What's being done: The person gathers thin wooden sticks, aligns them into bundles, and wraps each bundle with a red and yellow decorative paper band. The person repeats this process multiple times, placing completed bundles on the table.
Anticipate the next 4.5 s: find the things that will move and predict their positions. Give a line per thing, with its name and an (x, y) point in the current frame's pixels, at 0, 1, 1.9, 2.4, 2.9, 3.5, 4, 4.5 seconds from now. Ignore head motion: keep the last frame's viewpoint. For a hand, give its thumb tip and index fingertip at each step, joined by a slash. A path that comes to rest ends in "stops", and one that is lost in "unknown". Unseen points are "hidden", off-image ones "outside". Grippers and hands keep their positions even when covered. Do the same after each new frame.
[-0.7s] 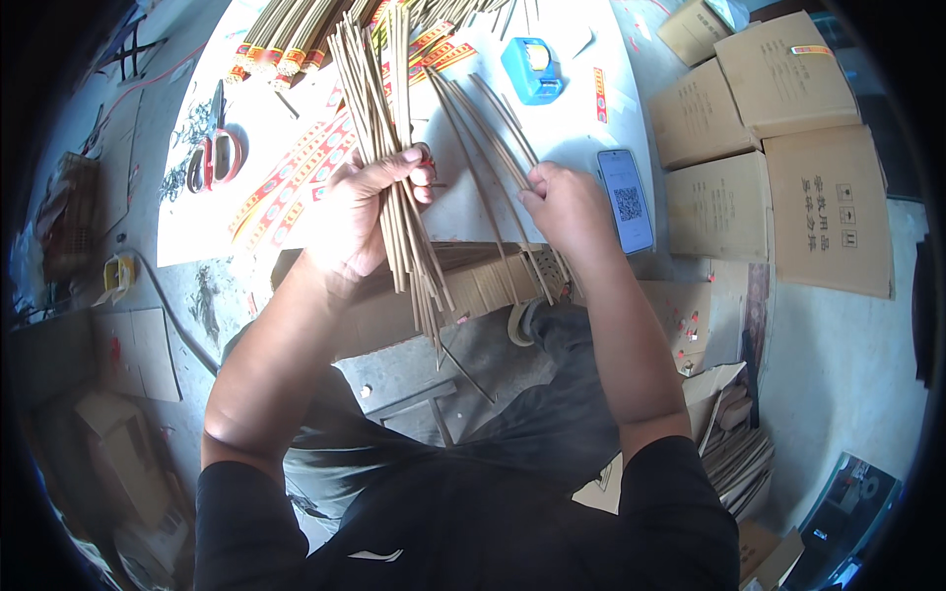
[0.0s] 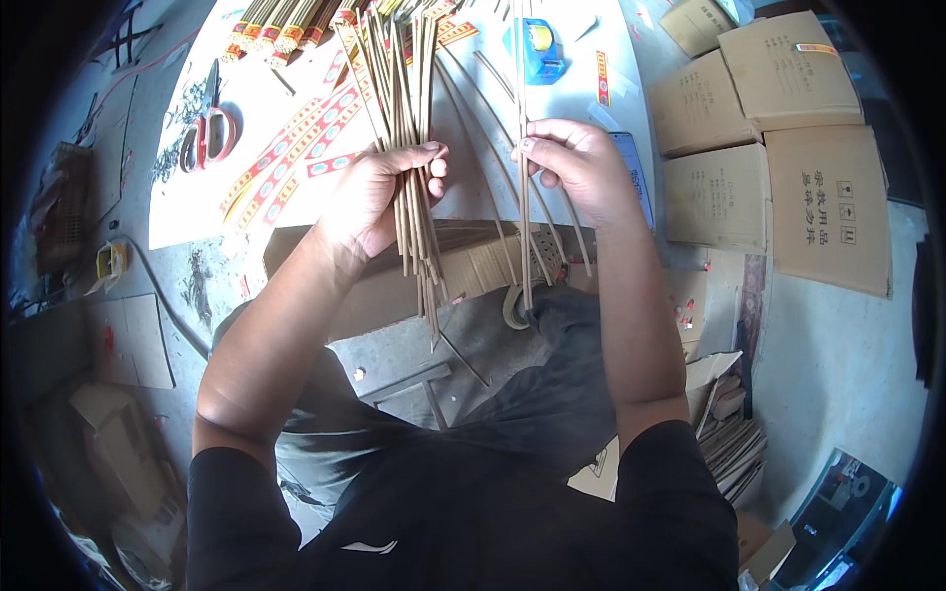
large bundle of thin wooden sticks: (409, 170) (291, 140) (337, 135) (337, 144) (348, 141) (338, 139) (335, 140) (300, 139)
pair of thin wooden sticks: (523, 155) (454, 142) hidden hidden hidden hidden hidden hidden
small bunch of thin wooden sticks: (492, 155) (492, 155) (510, 154) stops
left hand: (432, 147)/(440, 145) (292, 108)/(311, 100) (345, 97)/(361, 95) (348, 102)/(363, 98) (357, 104)/(373, 96) (342, 99)/(357, 97) (345, 97)/(363, 89) (293, 76)/(313, 78)
right hand: (526, 144)/(514, 142) (418, 201)/(411, 176) (515, 177)/(530, 170) (570, 150)/(582, 140) (561, 170)/(563, 164) (556, 157)/(559, 158) (524, 180)/(543, 170) (533, 176)/(543, 173)

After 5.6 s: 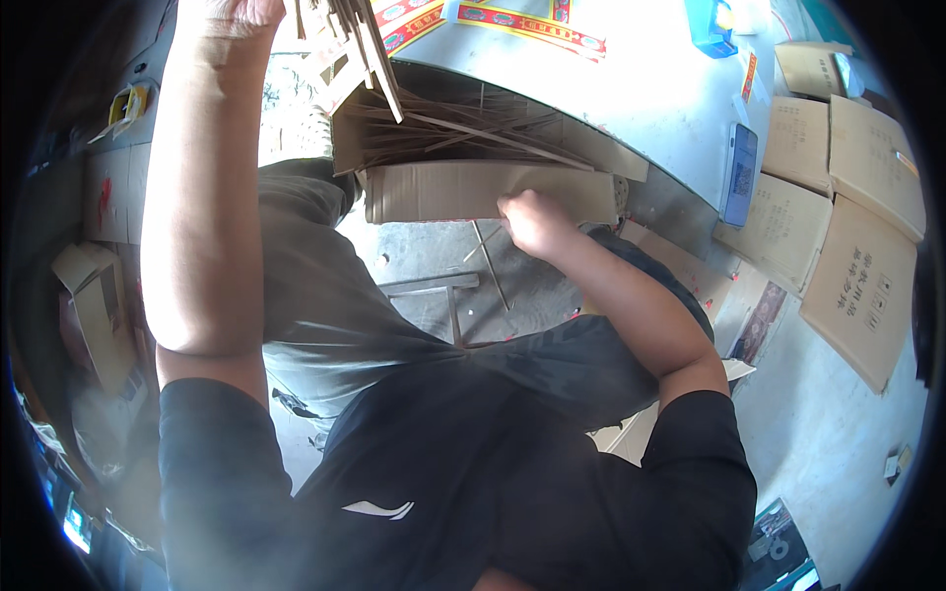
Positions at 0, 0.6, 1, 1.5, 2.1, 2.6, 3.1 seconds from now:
large bundle of thin wooden sticks: (347, 22) outside outside outside outside (578, 74) (703, 302)
right hand: (505, 223)/(509, 215) (622, 169)/(618, 162) (486, 272)/(489, 273) (446, 298)/(443, 291) (507, 164)/(492, 145) (625, 222)/(622, 188) (764, 281)/(765, 242)

